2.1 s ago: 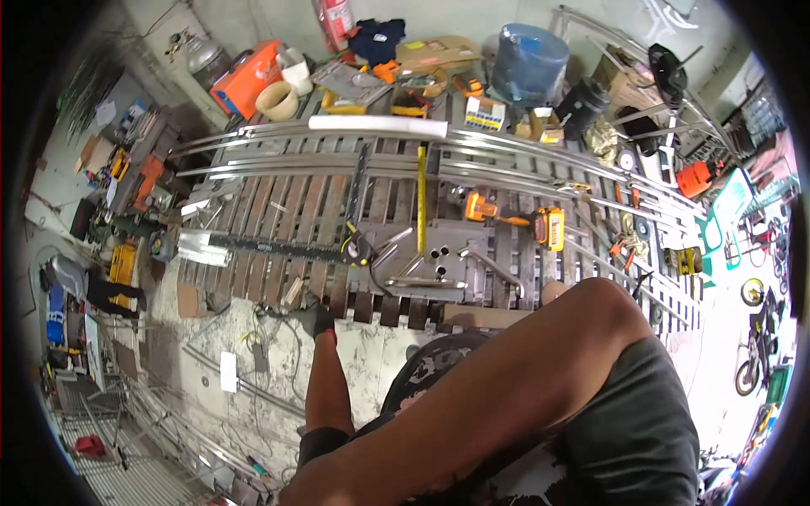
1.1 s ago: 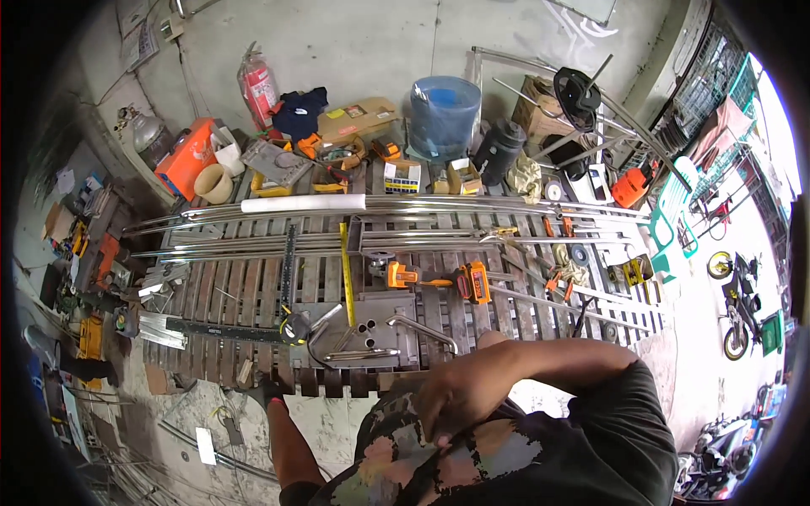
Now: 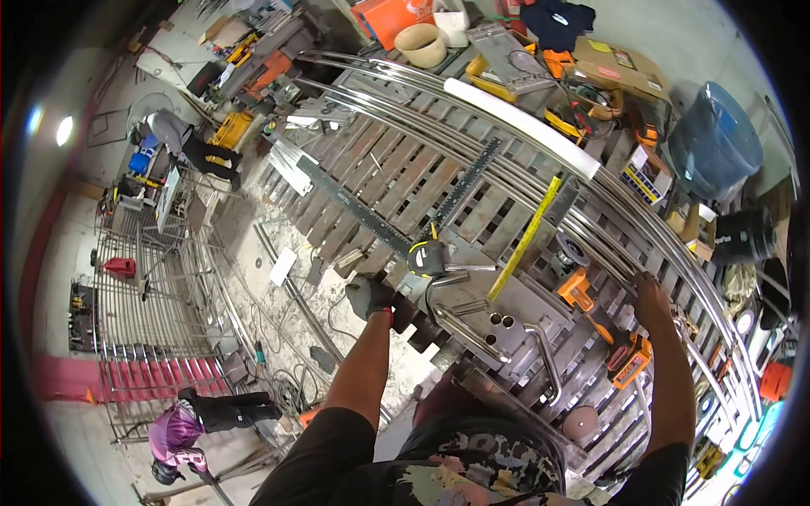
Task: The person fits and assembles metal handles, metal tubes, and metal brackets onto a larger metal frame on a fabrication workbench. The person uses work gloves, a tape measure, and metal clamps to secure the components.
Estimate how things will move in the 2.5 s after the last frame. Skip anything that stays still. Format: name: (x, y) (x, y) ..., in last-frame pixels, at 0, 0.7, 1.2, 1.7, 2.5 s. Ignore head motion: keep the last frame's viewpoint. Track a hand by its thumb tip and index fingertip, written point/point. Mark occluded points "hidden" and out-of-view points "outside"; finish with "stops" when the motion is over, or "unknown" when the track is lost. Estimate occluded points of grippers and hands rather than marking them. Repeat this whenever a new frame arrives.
long steel tube: (506, 171) (530, 181) (549, 164) (567, 134) (591, 186)
left hand: (373, 276)/(366, 281) (378, 275)/(371, 269) (385, 282)/(377, 278) (389, 291)/(381, 292) (419, 176)/(389, 158)
right hand: (635, 300)/(634, 281) (646, 285)/(646, 270) (678, 273)/(680, 259) (755, 253)/(759, 238) (765, 323)/(770, 313)

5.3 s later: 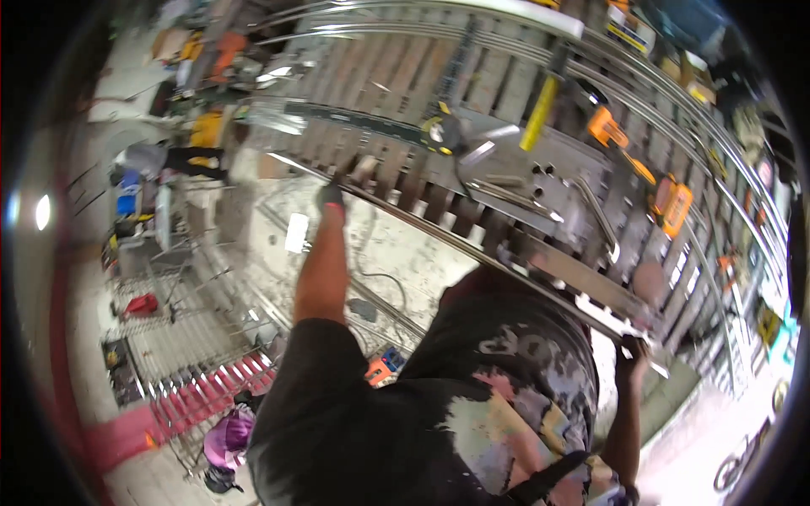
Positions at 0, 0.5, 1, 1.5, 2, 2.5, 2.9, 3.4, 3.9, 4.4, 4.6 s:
long steel tube: (449, 238) (479, 248) (484, 242) (496, 246) (492, 236) (480, 232) (472, 230) (469, 225) (467, 222) (470, 225) (477, 229)
bent steel handle: (596, 218) (596, 218) (596, 218) (596, 218) (596, 218) (596, 218) (596, 218) (596, 218) (595, 210) (599, 192) (614, 202)
rectangular steel bar: (585, 283) (585, 283) (589, 280) (593, 281) (593, 268) (587, 265) (579, 260) (573, 254) (588, 269) stops
left hand: (363, 183)/(359, 190) (363, 178)/(364, 183) (361, 181)/(352, 184) (516, 264)/(506, 216) (519, 251)/(514, 207) (517, 253)/(502, 206) (503, 252)/(492, 210) (508, 248)/(497, 205) (509, 247)/(501, 208) (513, 247)/(509, 210) (518, 252)/(516, 211)
right hand: (626, 351)/(630, 344) (588, 314)/(591, 302) (610, 312)/(640, 311) (621, 325)/(667, 306) (629, 316)/(669, 291) (618, 303)/(661, 275) (607, 301)/(647, 261) (594, 290)/(618, 252) (595, 255)/(613, 234) (612, 218)/(617, 207) (632, 230)/(633, 217)

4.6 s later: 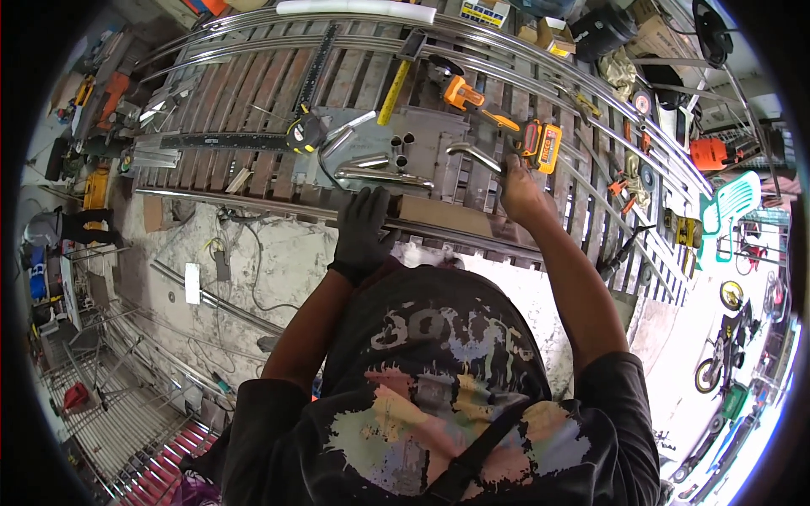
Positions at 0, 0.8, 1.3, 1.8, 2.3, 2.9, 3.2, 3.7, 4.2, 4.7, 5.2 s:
long steel tube: (348, 219) (365, 221) (379, 223) (362, 221) (361, 221) (343, 223) (348, 224) (431, 233) (463, 232) (464, 233) (456, 229)
bent steel handle: (485, 158) (521, 166) stops
locking pliers: (583, 101) (583, 101) (583, 101) (583, 101) (583, 101) (583, 101) (569, 100) (593, 115) (584, 277) (565, 269) (548, 266)
left hand: (396, 232)/(385, 190) (399, 236)/(390, 185) (366, 227)/(361, 185) (375, 232)/(369, 185) (382, 236)/(373, 186) (382, 241)/(367, 197) (379, 242)/(347, 207) (514, 272)/(524, 221) (534, 277)/(549, 225) (531, 263)/(547, 233) (531, 265)/(545, 236)
right hand: (508, 181)/(506, 169) (575, 262)/(574, 253) (538, 263)/(544, 254) (549, 269)/(548, 261) (552, 270)/(548, 269) (591, 193)/(609, 182) (559, 126)/(567, 104) (596, 143)/(594, 128) (585, 299)/(599, 277) (570, 288)/(581, 266) (561, 279)/(569, 265)

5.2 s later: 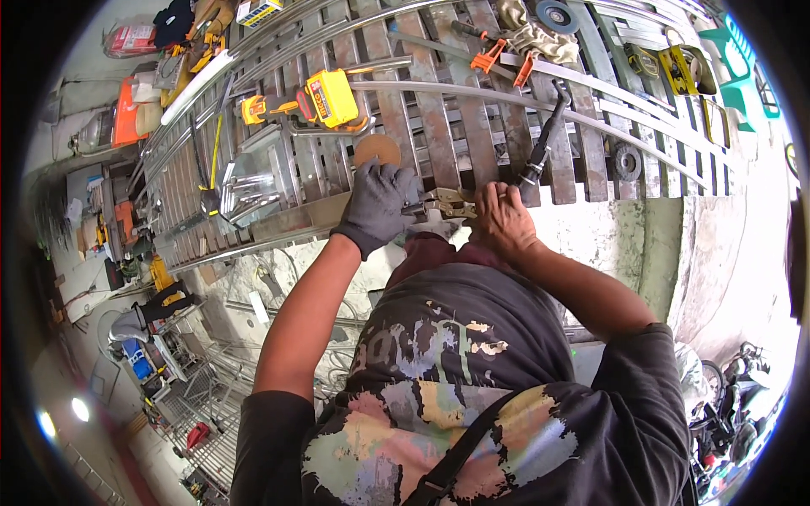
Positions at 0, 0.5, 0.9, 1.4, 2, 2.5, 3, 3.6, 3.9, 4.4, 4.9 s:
long steel tube: (263, 243) (268, 247) (266, 254) (258, 249) (251, 248) (259, 244) (276, 237) (292, 230) stops
locking pliers: (449, 205) (449, 201) (443, 199) (477, 198) (435, 191) (459, 197) (471, 203) stops
left hand: (414, 216)/(410, 178) (416, 215)/(411, 175) (416, 213)/(409, 177) (330, 238)/(287, 228) (303, 242)/(289, 228) (299, 237)/(289, 230) (308, 241)/(295, 225) (306, 234)/(294, 221) (308, 238)/(295, 220) (290, 285)/(276, 274) (327, 300)/(326, 290)
right hand: (480, 213)/(487, 189) (474, 211)/(480, 190) (474, 208)/(467, 185) (497, 218)/(490, 172) (435, 214)/(409, 174) (435, 200)/(411, 170) (448, 236)/(438, 201) (483, 347)/(497, 327) (468, 311)/(483, 292) (503, 286)/(516, 269) (449, 284)/(456, 281)

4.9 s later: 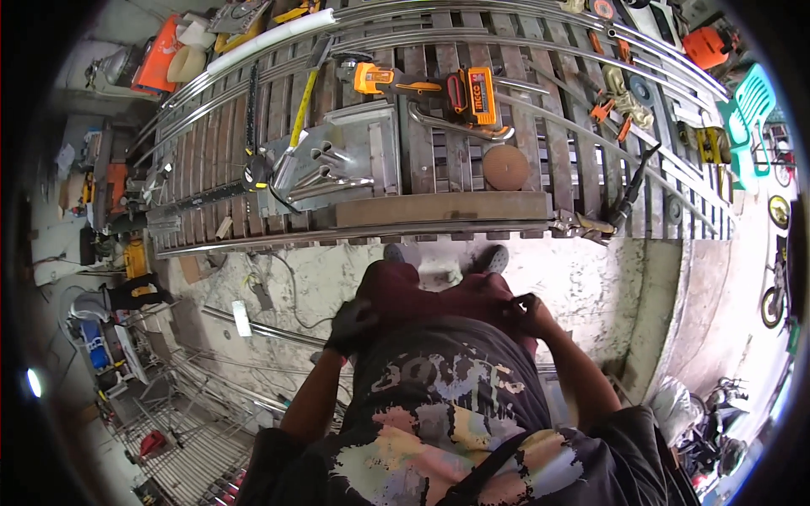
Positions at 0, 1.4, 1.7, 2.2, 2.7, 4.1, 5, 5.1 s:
short steel tube piece: (376, 152) hidden hidden hidden hidden (368, 124) stops
left hand: (376, 316)/(370, 305) (469, 302)/(468, 290) (459, 283)/(457, 275) (412, 259)/(406, 239) (318, 220)/(302, 206) (278, 205)/(267, 189) (270, 212)/(256, 199) (272, 214)/(259, 202)
right hand: (507, 308)/(509, 307) (501, 306)/(531, 287) (518, 278)/(553, 266) (508, 266)/(534, 247) (396, 218)/(410, 209) (360, 114)/(373, 89) (370, 123)/(367, 91) (367, 130)/(363, 100)

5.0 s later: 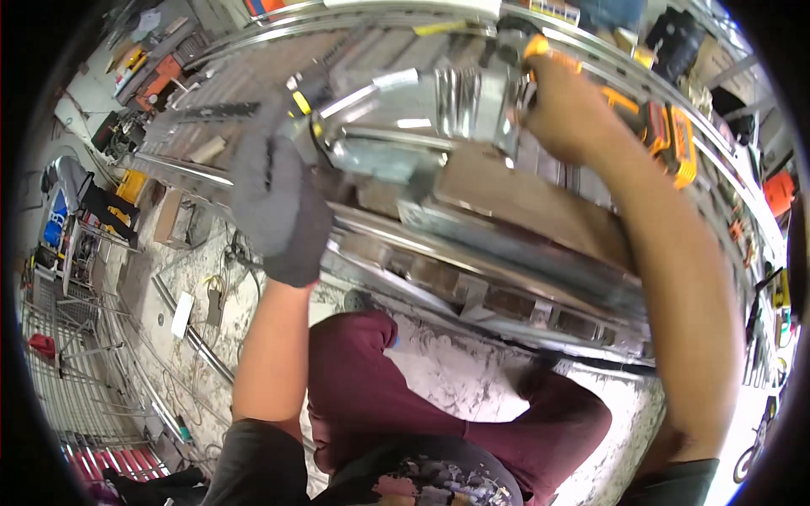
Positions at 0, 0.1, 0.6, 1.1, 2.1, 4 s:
short steel tube piece: (521, 101) (518, 99) (524, 96) (536, 73) hidden hidden
left hand: (282, 137)/(278, 101) (284, 139)/(279, 103) (379, 105)/(405, 73) (395, 133)/(411, 112) (391, 97)/(380, 94) (400, 93)/(387, 88)
right hand: (518, 107)/(531, 66) (507, 114)/(519, 75) (523, 96)/(545, 86) (524, 68)/(555, 71) (402, 78)/(433, 57) unknown

